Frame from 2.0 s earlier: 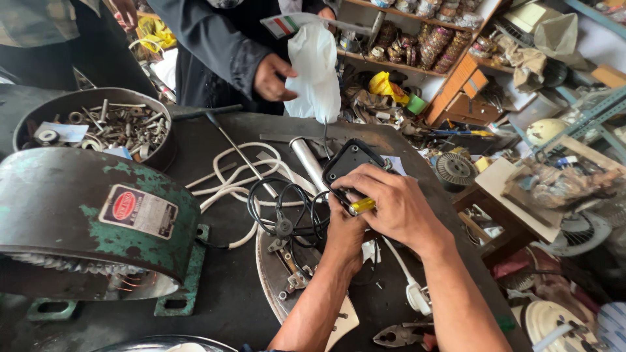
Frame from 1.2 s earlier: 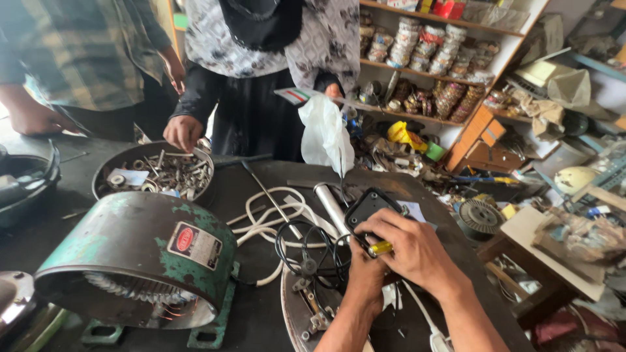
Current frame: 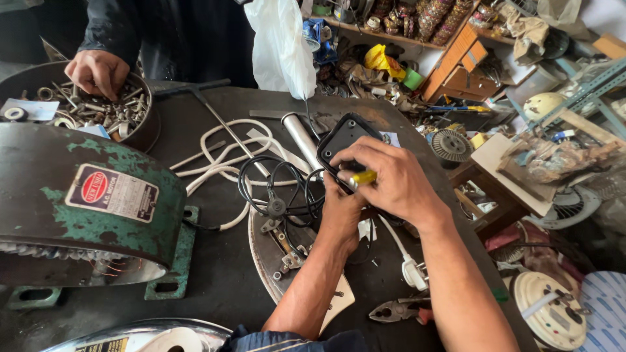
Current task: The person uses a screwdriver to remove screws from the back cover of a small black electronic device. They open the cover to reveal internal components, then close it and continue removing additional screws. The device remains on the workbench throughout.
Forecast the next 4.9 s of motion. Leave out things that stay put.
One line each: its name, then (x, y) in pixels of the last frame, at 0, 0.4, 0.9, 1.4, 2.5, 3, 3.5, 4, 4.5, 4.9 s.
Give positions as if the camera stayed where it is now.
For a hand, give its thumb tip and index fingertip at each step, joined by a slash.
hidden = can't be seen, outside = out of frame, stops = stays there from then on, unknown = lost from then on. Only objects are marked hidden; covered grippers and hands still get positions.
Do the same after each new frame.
yellow-handled screwdriver: (362, 179) (359, 179) (362, 175) (448, 216) (435, 153) (431, 149) (424, 121) (437, 119) (446, 147) (414, 169)
black device housing: (348, 145) (350, 145) (349, 145) (351, 157) (350, 160) (350, 162) (360, 163) (362, 163) (358, 162) (353, 160)
black cover plate: (349, 140) (351, 139) (350, 139) (351, 155) (350, 158) (350, 160) (360, 160) (363, 161) (359, 159) (354, 157)
left hand: (370, 190)/(338, 165) (374, 184)/(350, 162) (372, 188)/(350, 166) (360, 174)/(332, 153) (360, 177)/(331, 154) (361, 179)/(328, 154) (372, 178)/(339, 150) (367, 175)/(339, 153) (365, 174)/(336, 151) (363, 173)/(333, 151)
right hand: (357, 177)/(339, 159) (356, 182)/(340, 159) (358, 175)/(343, 157) (421, 221)/(421, 210) (412, 153)/(429, 143) (410, 144)/(436, 132) (421, 115)/(434, 92) (438, 111)/(455, 87) (424, 150)/(427, 134) (404, 179)/(407, 162)

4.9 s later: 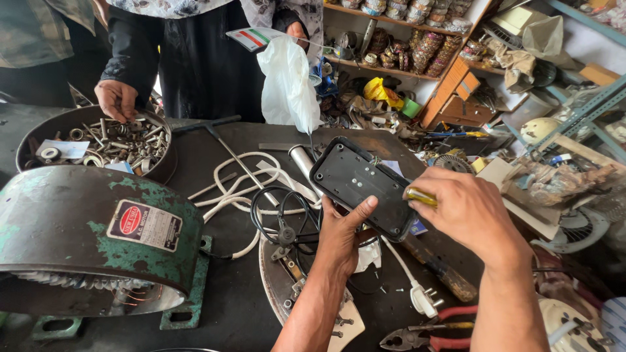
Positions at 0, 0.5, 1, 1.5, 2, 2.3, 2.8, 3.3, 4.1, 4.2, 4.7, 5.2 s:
yellow-handled screwdriver: (420, 197) (438, 183) (464, 165) (466, 166) (460, 160) (460, 158) (456, 159) (454, 172) (443, 169) (443, 169) (441, 172) (447, 181)
black device housing: (364, 190) (362, 191) (374, 197) (376, 194) (375, 192) (374, 190) (373, 188) (372, 188) (369, 185) (369, 185) (367, 185) (372, 187)
black cover plate: (365, 187) (369, 181) (391, 166) (396, 142) (396, 132) (396, 131) (396, 129) (391, 145) (391, 132) (390, 132) (390, 133) (398, 140)
right hand: (412, 206)/(413, 190) (426, 189)/(415, 175) (443, 162)/(436, 153) (443, 158)/(448, 152) (435, 152)/(443, 162) (434, 151)/(442, 167) (430, 152)/(426, 166) (425, 165)/(424, 162) (422, 159)/(435, 188) (421, 159)/(431, 188) (420, 163)/(434, 191) (427, 172)/(441, 199)

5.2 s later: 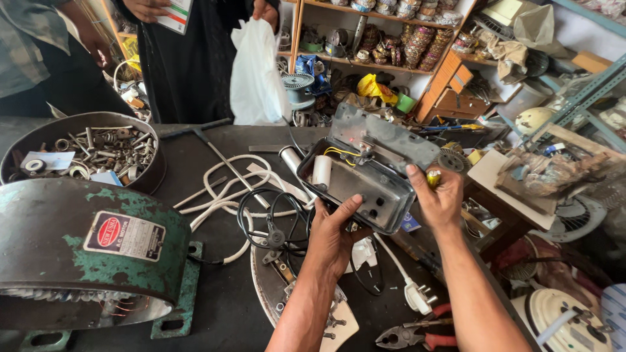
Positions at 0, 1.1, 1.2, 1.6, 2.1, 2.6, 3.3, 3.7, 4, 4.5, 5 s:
yellow-handled screwdriver: (433, 178) (434, 184) (434, 184) (432, 187) (429, 190) (426, 192) (432, 186) (434, 195) (431, 204) (437, 203) (438, 207)
black cover plate: (382, 138) (382, 143) (382, 143) (380, 147) (374, 156) (368, 159) (375, 148) (372, 159) (365, 170) (363, 179) (362, 189)
left hand: (356, 199)/(341, 184) (357, 199)/(342, 184) (357, 200)/(341, 184) (359, 200)/(343, 184) (358, 201)/(341, 184) (357, 201)/(340, 185) (358, 197)/(341, 181) (359, 199)/(342, 183) (360, 200)/(340, 183) (364, 204)/(342, 184) (365, 208)/(344, 187)
right hand: (412, 169)/(429, 196) (412, 171)/(419, 191) (412, 171)/(421, 193) (410, 174)/(413, 187) (404, 176)/(405, 174) (399, 176)/(401, 165) (409, 175)/(413, 190) (409, 183)/(404, 179) (410, 191)/(400, 176) (419, 202)/(394, 189) (420, 210)/(392, 201)

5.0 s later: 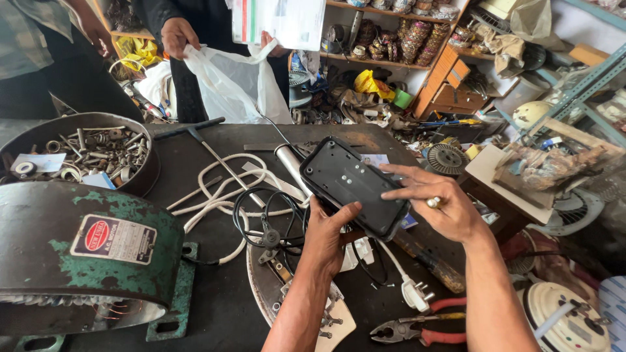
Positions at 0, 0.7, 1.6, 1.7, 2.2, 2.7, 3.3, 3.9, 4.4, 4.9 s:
yellow-handled screwdriver: (434, 202) (413, 198) (408, 198) (406, 196) (405, 195) (415, 188) (368, 276) (361, 273) (400, 235) (413, 209)
black device housing: (354, 190) (355, 190) (349, 192) (349, 192) (349, 191) (340, 184) (324, 177) (327, 178) (333, 181) (355, 190)
black cover plate: (356, 185) (356, 188) (350, 189) (350, 190) (350, 189) (340, 182) (324, 176) (327, 176) (333, 180) (356, 189)
small screw: (374, 286) (374, 286) (374, 286) (374, 286) (374, 286) (374, 286) hidden hidden hidden (391, 193)
left hand: (358, 205)/(337, 184) (361, 209)/(338, 183) (353, 205)/(334, 181) (353, 205)/(333, 180) (353, 203)/(333, 180) (341, 199)/(326, 180) (329, 194)/(308, 175) (331, 195)/(309, 174) (338, 198)/(316, 174) (364, 209)/(337, 181)
right hand: (416, 206)/(387, 197) (388, 204)/(395, 177) (387, 205)/(392, 180) (388, 205)/(392, 181) (389, 201)/(392, 177) (408, 201)/(401, 182) (383, 274)/(369, 266) (373, 273)/(370, 263) (397, 246)/(391, 231) (394, 199)/(398, 180)

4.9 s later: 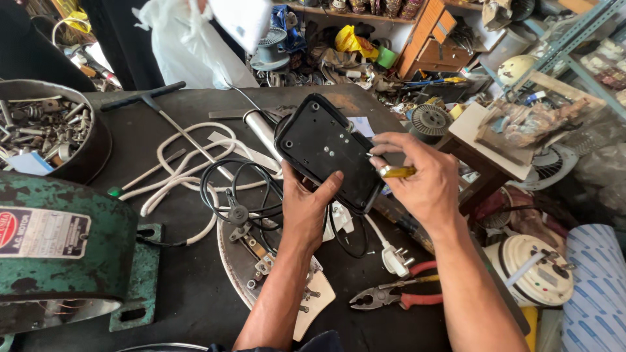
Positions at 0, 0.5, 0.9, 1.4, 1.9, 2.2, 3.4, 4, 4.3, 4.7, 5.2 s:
yellow-handled screwdriver: (397, 172) (387, 179) (387, 178) (385, 174) (388, 170) (386, 166) (471, 155) (413, 150) (406, 151) (393, 156) (401, 146)
right hand: (375, 162)/(379, 139) (372, 161)/(371, 144) (372, 161)/(372, 144) (370, 161)/(368, 155) (373, 163)/(376, 151) (368, 158)/(376, 150) (432, 134)/(443, 137) (389, 154)/(439, 127) (385, 154)/(429, 131) (378, 161)/(400, 142) (396, 155)/(414, 129)

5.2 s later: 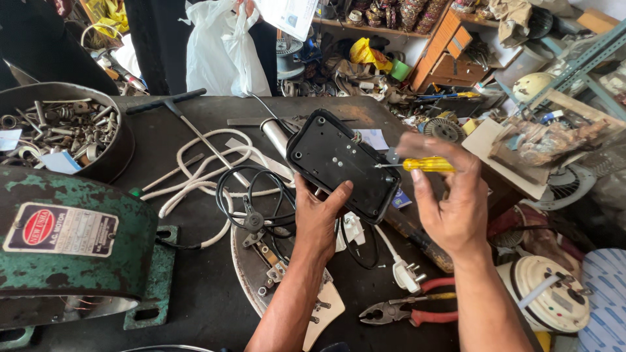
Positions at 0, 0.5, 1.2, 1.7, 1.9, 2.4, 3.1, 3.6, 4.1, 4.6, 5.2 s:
right hand: (413, 173)/(433, 148) (407, 163)/(430, 140) (402, 164)/(422, 142) (412, 162)/(437, 131) (409, 158)/(446, 139) (410, 169)/(431, 145) (410, 172)/(433, 141) (404, 161)/(439, 131) (406, 163)/(434, 137) (405, 175)/(419, 141) (406, 169)/(428, 139)

